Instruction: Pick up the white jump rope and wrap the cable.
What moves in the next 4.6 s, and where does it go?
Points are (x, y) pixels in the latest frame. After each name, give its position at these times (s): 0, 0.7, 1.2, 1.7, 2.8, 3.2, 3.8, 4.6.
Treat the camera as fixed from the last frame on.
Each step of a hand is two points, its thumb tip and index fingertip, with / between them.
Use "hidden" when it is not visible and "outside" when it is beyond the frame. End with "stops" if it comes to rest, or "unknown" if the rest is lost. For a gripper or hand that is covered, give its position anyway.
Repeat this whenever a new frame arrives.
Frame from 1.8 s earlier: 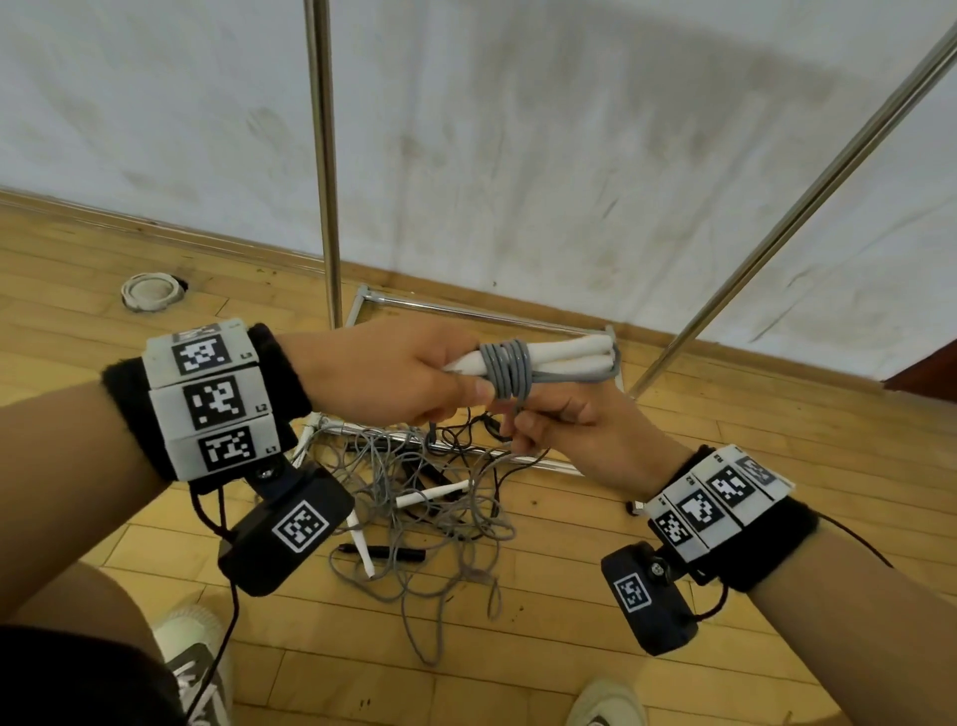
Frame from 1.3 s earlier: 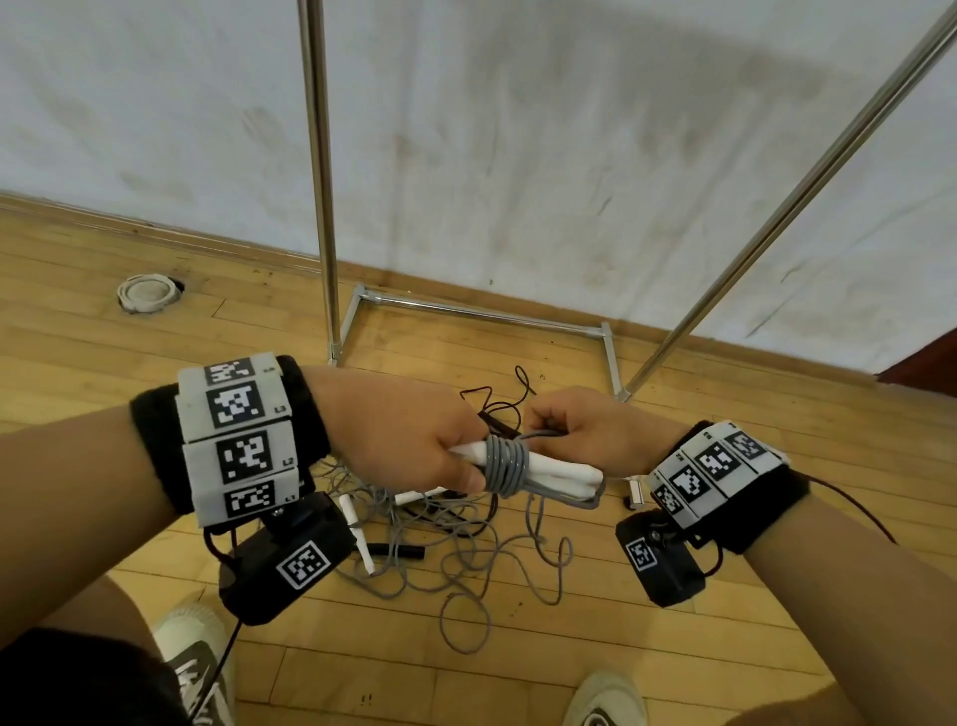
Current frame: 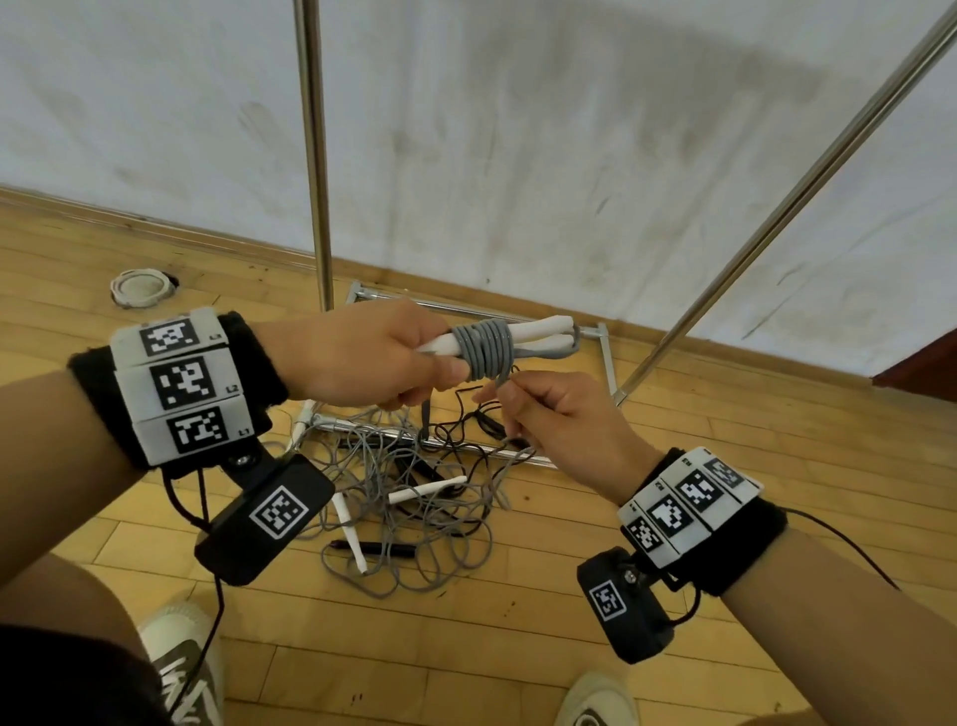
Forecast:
white jump rope with grey cable: (484, 347) (495, 462) (476, 383) (492, 327) (477, 446) (468, 365) (488, 357) (484, 420)
left hand: (466, 367)/(444, 384) (470, 471)/(427, 479) (464, 400)/(435, 410) (474, 346)/(443, 363) (452, 456)/(421, 458) (450, 380)/(421, 387) (456, 380)/(426, 394) (458, 436)/(429, 436)
right hand: (500, 384)/(479, 405) (502, 437)/(519, 447) (534, 365)/(517, 390) (521, 349)/(500, 369) (503, 402)/(525, 425) (530, 376)/(508, 381) (515, 393)/(511, 426) (525, 387)/(542, 397)

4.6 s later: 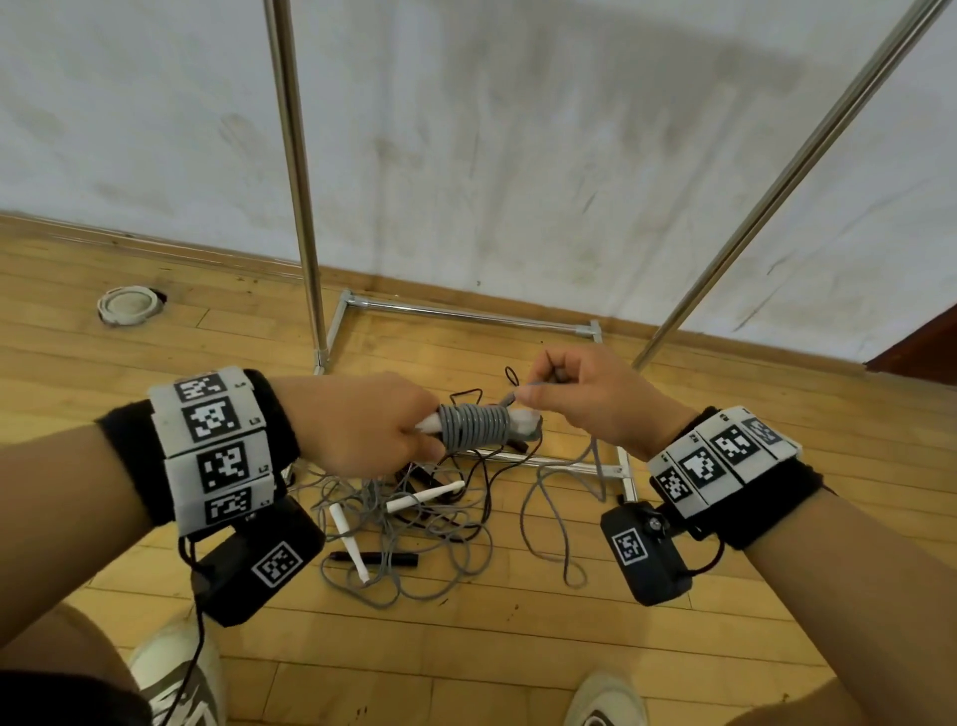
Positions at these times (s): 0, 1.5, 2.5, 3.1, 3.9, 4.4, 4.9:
white jump rope with grey cable: (474, 427) (484, 462) (486, 321) (491, 373) (483, 430) (485, 340) (485, 350)
left hand: (448, 444)/(418, 446) (440, 473)/(410, 480) (456, 349)/(429, 366) (461, 399)/(426, 415) (454, 445)/(420, 451) (455, 365)/(431, 379) (451, 378)/(425, 396)
right hand: (514, 391)/(531, 401) (505, 434)/(520, 436) (519, 355)/(514, 373) (502, 393)/(499, 415) (516, 374)/(533, 403) (520, 361)/(497, 379) (498, 402)/(485, 433)

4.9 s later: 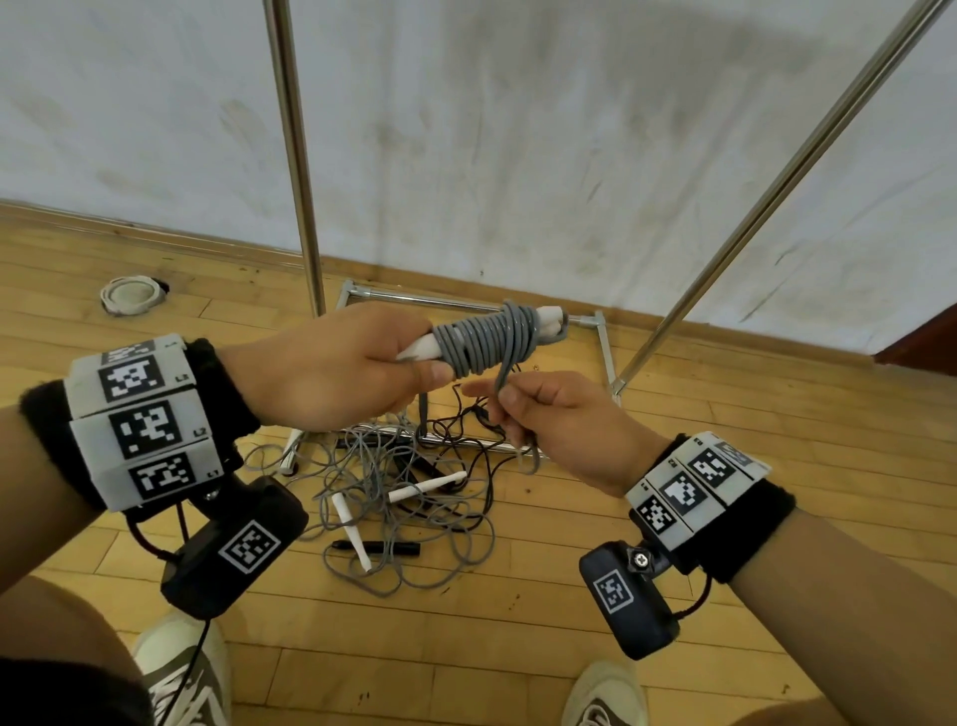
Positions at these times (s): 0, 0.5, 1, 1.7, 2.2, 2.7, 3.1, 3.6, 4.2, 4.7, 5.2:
white jump rope with grey cable: (486, 340) (500, 419) (488, 439) (499, 307) (503, 316) (483, 345) (472, 343) (455, 338) (458, 331) (459, 371) (460, 372)
left hand: (451, 367)/(424, 385) (459, 441)/(429, 449) (459, 455)/(425, 462) (467, 341)/(443, 366) (473, 323)/(447, 390) (465, 332)/(470, 370) (510, 354)/(485, 360) (495, 345)/(468, 347) (488, 329)/(462, 332) (485, 380)/(465, 356) (495, 376)/(467, 375)
right hand: (499, 392)/(486, 424) (518, 429)/(504, 426) (504, 386)/(524, 392) (507, 341)/(496, 374) (515, 347)/(502, 322) (503, 376)/(491, 335) (448, 403)/(461, 366) (539, 327)/(534, 322) (503, 345)/(511, 342) (489, 371)/(489, 358) (489, 379)/(489, 368)

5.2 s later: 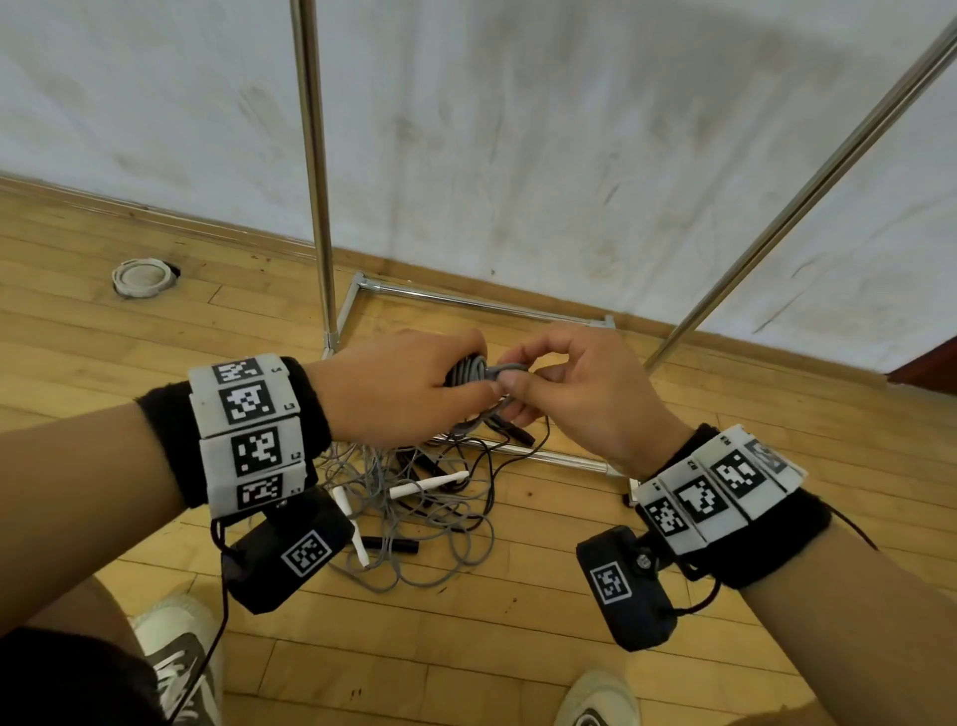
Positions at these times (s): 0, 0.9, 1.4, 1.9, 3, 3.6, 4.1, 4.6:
white jump rope with grey cable: (471, 373) (479, 386) (469, 354) (471, 386) (431, 386) (467, 392) (439, 240) outside
left hand: (507, 379)/(478, 376) (514, 402)/(487, 372) (502, 386)/(490, 358) (487, 417)/(478, 400) (466, 327)/(477, 356) (515, 298)/(510, 299) outside unknown
right hand: (500, 381)/(501, 370) (508, 372)/(504, 379) (537, 324)/(517, 314) (532, 354)/(519, 352) (582, 273)/(573, 272) (559, 241)/(547, 239) outside unknown

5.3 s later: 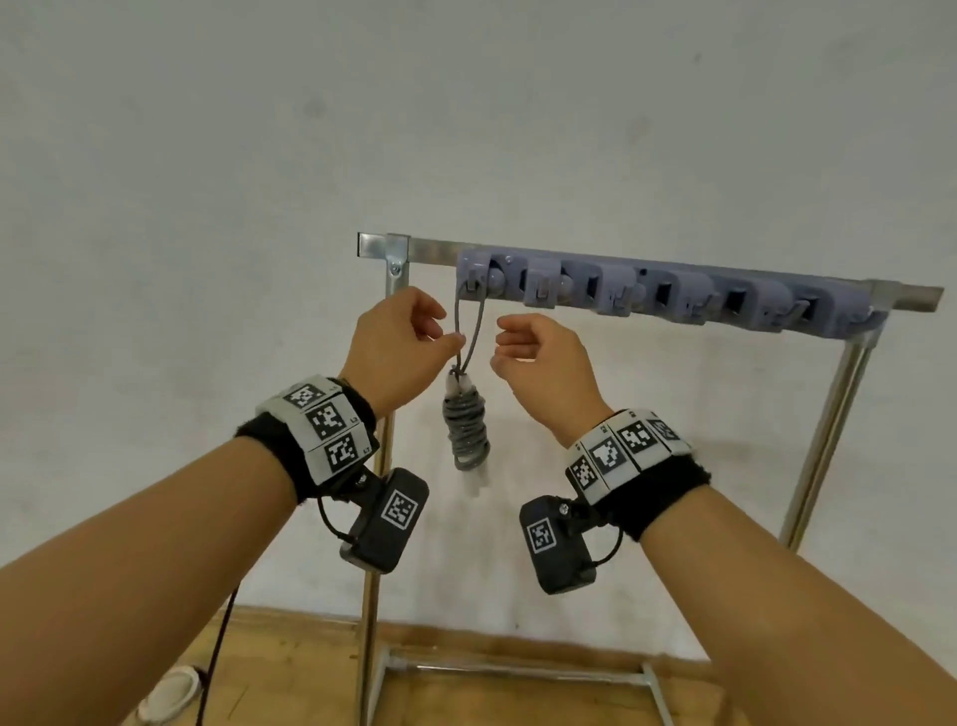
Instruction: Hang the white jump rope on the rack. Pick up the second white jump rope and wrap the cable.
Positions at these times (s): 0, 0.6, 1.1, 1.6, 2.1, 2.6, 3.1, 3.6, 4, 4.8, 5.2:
white jump rope with grey cable: outside outside outside outside outside outside (679, 724) outside outside outside outside
left hand: (462, 332)/(446, 316) outside outside outside outside outside outside outside outside outside outside
right hand: (496, 357)/(497, 323) outside outside outside outside outside outside outside outside outside outside

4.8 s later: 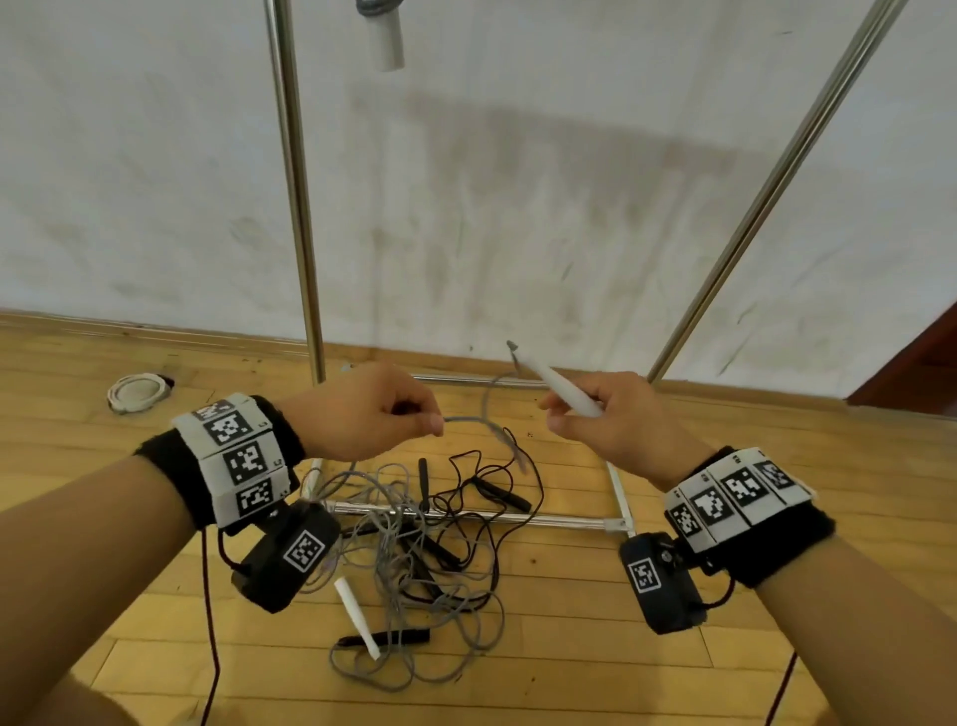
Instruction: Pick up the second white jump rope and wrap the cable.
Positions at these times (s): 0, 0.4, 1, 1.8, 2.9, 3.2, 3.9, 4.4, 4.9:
white jump rope with grey cable: (561, 386) (508, 382) (623, 320) (534, 360) (509, 384) (532, 362) (557, 375) (537, 364) (576, 379)
left hand: (444, 413)/(443, 431) (481, 407)/(464, 433) (397, 435)/(384, 462) (413, 443)/(419, 448) (479, 403)/(466, 419) (434, 419)/(423, 447) (473, 426)/(469, 439) (461, 411)/(451, 435) (424, 424)/(422, 442)
right hand: (546, 419)/(541, 407) (491, 404)/(505, 422) (596, 348)/(603, 362) (514, 379)/(534, 406) (491, 414)/(485, 428) (514, 388)/(523, 411) (532, 419)/(538, 377) (520, 388)/(525, 392) (564, 413)/(560, 399)

